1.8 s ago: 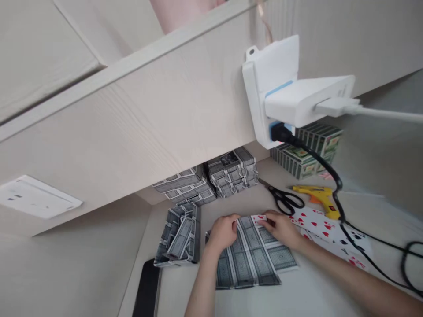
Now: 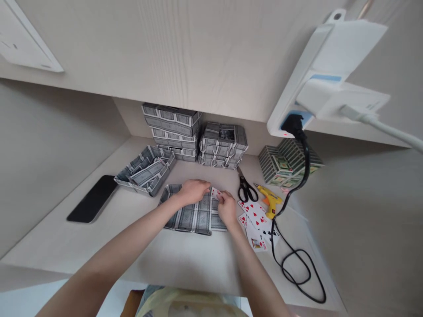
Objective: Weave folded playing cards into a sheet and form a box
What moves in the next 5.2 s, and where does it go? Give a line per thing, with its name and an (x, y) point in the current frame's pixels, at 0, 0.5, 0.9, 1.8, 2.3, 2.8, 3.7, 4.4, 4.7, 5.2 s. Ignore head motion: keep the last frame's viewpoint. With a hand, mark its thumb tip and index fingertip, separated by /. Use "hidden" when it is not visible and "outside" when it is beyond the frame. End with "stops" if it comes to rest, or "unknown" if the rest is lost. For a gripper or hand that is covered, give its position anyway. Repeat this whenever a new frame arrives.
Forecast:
woven grey playing-card box: (193, 213) (194, 214) (192, 215) (195, 217) (194, 217) (194, 219) (191, 217) (186, 223) (188, 225) (189, 227)
left hand: (208, 191)/(207, 191) (208, 191)/(209, 191) (207, 192)/(209, 192) (216, 193)/(210, 195) (215, 195)/(211, 195) (213, 197)/(214, 197) (208, 189)/(212, 189) (207, 193)/(204, 195) (205, 190)/(203, 193) (204, 190)/(202, 192)
right hand: (221, 197)/(216, 198) (219, 194)/(216, 196) (210, 206)/(210, 195) (212, 197)/(212, 199) (213, 196)/(214, 200) (213, 197)/(212, 199) (216, 202)/(224, 184) (216, 202)/(217, 199) (217, 198)/(217, 196) (218, 198)/(219, 196)

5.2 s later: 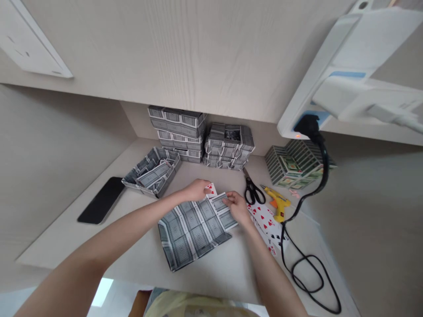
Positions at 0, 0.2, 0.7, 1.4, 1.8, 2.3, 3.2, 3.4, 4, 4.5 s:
woven grey playing-card box: (195, 229) (195, 229) (197, 230) (199, 231) (205, 236) (212, 240) (221, 243) stops
left hand: (210, 191)/(208, 193) (210, 192)/(209, 194) (211, 191)/(210, 193) (210, 192)/(211, 196) (211, 195)/(210, 199) (212, 196)/(211, 199) (212, 198)/(211, 199) (213, 197)/(213, 197) (210, 200)/(212, 200) (213, 203)/(214, 203)
right hand: (224, 199)/(225, 197) (225, 199)/(225, 197) (225, 198)/(226, 196) (226, 199)/(227, 196) (225, 198)/(225, 196) (223, 198)/(220, 197) stops

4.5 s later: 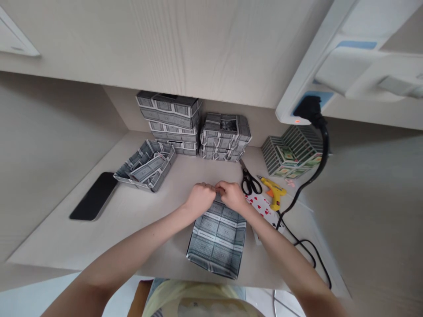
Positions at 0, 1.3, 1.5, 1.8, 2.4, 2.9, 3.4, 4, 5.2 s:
woven grey playing-card box: (217, 237) (218, 236) (218, 236) (220, 237) (217, 241) (217, 238) (215, 237) (212, 231) (211, 221)
left hand: (210, 195)/(210, 195) (206, 198)/(213, 192) (206, 198)/(213, 191) (208, 198)/(215, 193) (205, 200)/(209, 200) (205, 201)/(211, 192) (208, 201)/(215, 190) (208, 195)/(212, 189) (216, 241)/(221, 214)
right hand: (220, 190)/(213, 191) (218, 196)/(219, 196) (219, 196)/(218, 197) (219, 196)/(218, 197) (218, 198)/(213, 198) (218, 198)/(217, 198) (217, 196)/(214, 194) (224, 193)/(215, 190) (213, 189)/(211, 186)

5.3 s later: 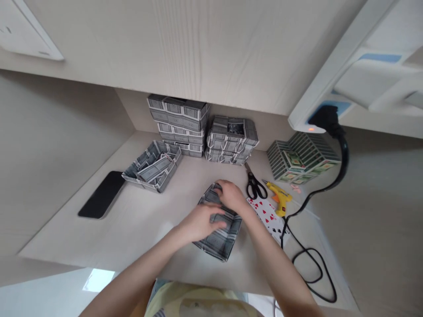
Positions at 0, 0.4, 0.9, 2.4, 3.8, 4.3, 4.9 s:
woven grey playing-card box: (215, 223) (217, 224) (218, 224) (211, 210) (214, 215) (214, 218) (206, 219)
left hand: (222, 223)/(226, 212) (203, 217)/(211, 195) (209, 210)/(213, 194) (192, 204)/(195, 185) (183, 214)/(180, 204) (212, 186)/(218, 182) (217, 187)/(217, 188)
right hand: (217, 190)/(215, 185) (220, 188)/(217, 191) (217, 189)/(214, 193) (228, 184)/(221, 187) (233, 199)/(233, 188) (260, 207)/(269, 199) (259, 210)/(267, 207)

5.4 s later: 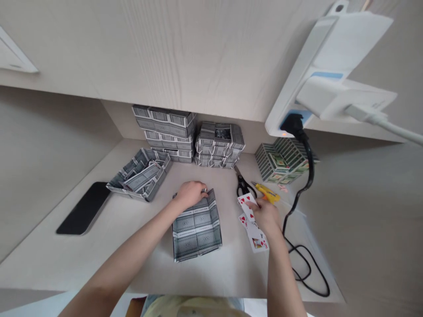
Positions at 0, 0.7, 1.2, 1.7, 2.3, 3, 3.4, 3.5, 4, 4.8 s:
woven grey playing-card box: (197, 226) (193, 232) (185, 238) (186, 234) (189, 234) (198, 229) (198, 229) (199, 229) (199, 229) (208, 229)
red hearts playing card: (248, 205) (217, 194) (215, 191) (213, 190) stops
left hand: (208, 196)/(206, 194) (202, 198)/(202, 196) (203, 198)/(203, 194) (203, 195)/(203, 189) (207, 199)/(204, 196) (195, 195)/(197, 198) (200, 194)/(200, 196) (199, 194)/(199, 196) (200, 194)/(199, 197) (204, 195)/(202, 196)
right hand: (248, 200)/(252, 208) (217, 194)/(216, 197) (221, 191)/(220, 196) (225, 190)/(219, 192) (219, 194)/(214, 196) (221, 192)/(215, 195) (218, 193)/(213, 195) (218, 193)/(215, 195) (219, 193)/(214, 195) (218, 190)/(216, 186)

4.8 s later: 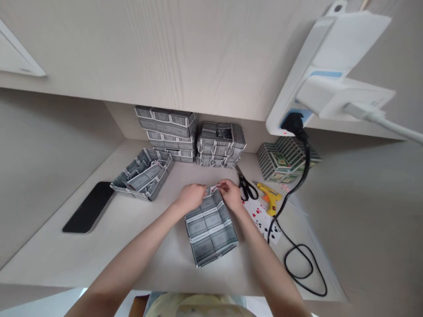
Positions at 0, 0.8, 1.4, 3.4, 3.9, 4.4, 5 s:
woven grey playing-card box: (210, 227) (205, 228) (205, 230) (217, 239) (215, 241) (215, 229) (209, 228)
left hand: (206, 194)/(204, 195) (207, 191)/(207, 191) (206, 191)/(207, 188) (217, 192)/(221, 190) (218, 194)/(220, 195) (210, 185)/(204, 183) (203, 189)/(200, 191)

